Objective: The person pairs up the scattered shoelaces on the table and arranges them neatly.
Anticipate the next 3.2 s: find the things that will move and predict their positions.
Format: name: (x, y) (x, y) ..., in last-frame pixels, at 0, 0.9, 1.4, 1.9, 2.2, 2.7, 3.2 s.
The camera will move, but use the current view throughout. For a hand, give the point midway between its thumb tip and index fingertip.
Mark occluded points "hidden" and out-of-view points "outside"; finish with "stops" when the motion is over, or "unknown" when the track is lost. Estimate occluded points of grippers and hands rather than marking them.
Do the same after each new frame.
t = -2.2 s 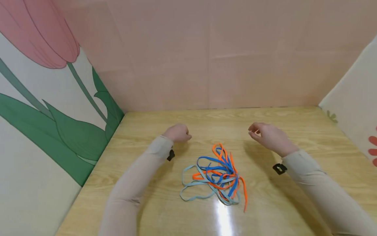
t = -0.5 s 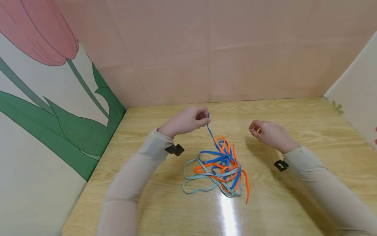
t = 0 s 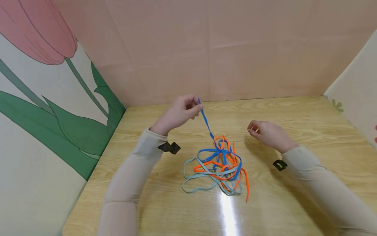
blue shoelace: (220, 151) (219, 153) (218, 154) (218, 156) (218, 156) (221, 156) (223, 158)
blue shoelace: (236, 165) (236, 165) (236, 165) (232, 163) (232, 163) (227, 156) (227, 149)
left hand: (209, 109) (212, 120) (212, 121) (212, 122) (212, 123) (211, 122) (209, 121)
right hand: (256, 131) (229, 143) (227, 158) (228, 157) (228, 157) (234, 139) (258, 117)

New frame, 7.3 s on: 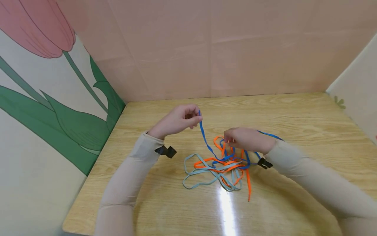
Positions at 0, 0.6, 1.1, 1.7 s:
blue shoelace: (226, 158) (218, 159) (220, 160) hidden
right hand: (236, 146) (225, 159) (228, 160) unknown

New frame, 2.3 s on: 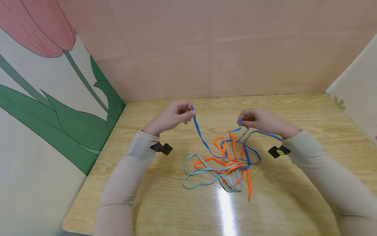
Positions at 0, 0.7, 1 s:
blue shoelace: (225, 152) (230, 141) (232, 133)
left hand: (201, 115) (188, 103) (175, 93)
right hand: (246, 124) (277, 103) (299, 91)

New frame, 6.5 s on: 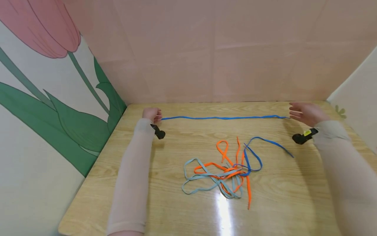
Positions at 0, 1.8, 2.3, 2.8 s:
left hand: (168, 110) (247, 120) (256, 147) (248, 140)
right hand: (298, 103) (293, 151) (294, 152) (294, 149)

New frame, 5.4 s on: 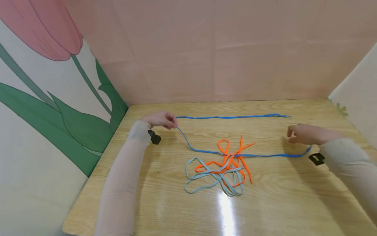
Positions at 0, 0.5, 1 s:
right hand: (295, 140) (251, 155) (248, 159)

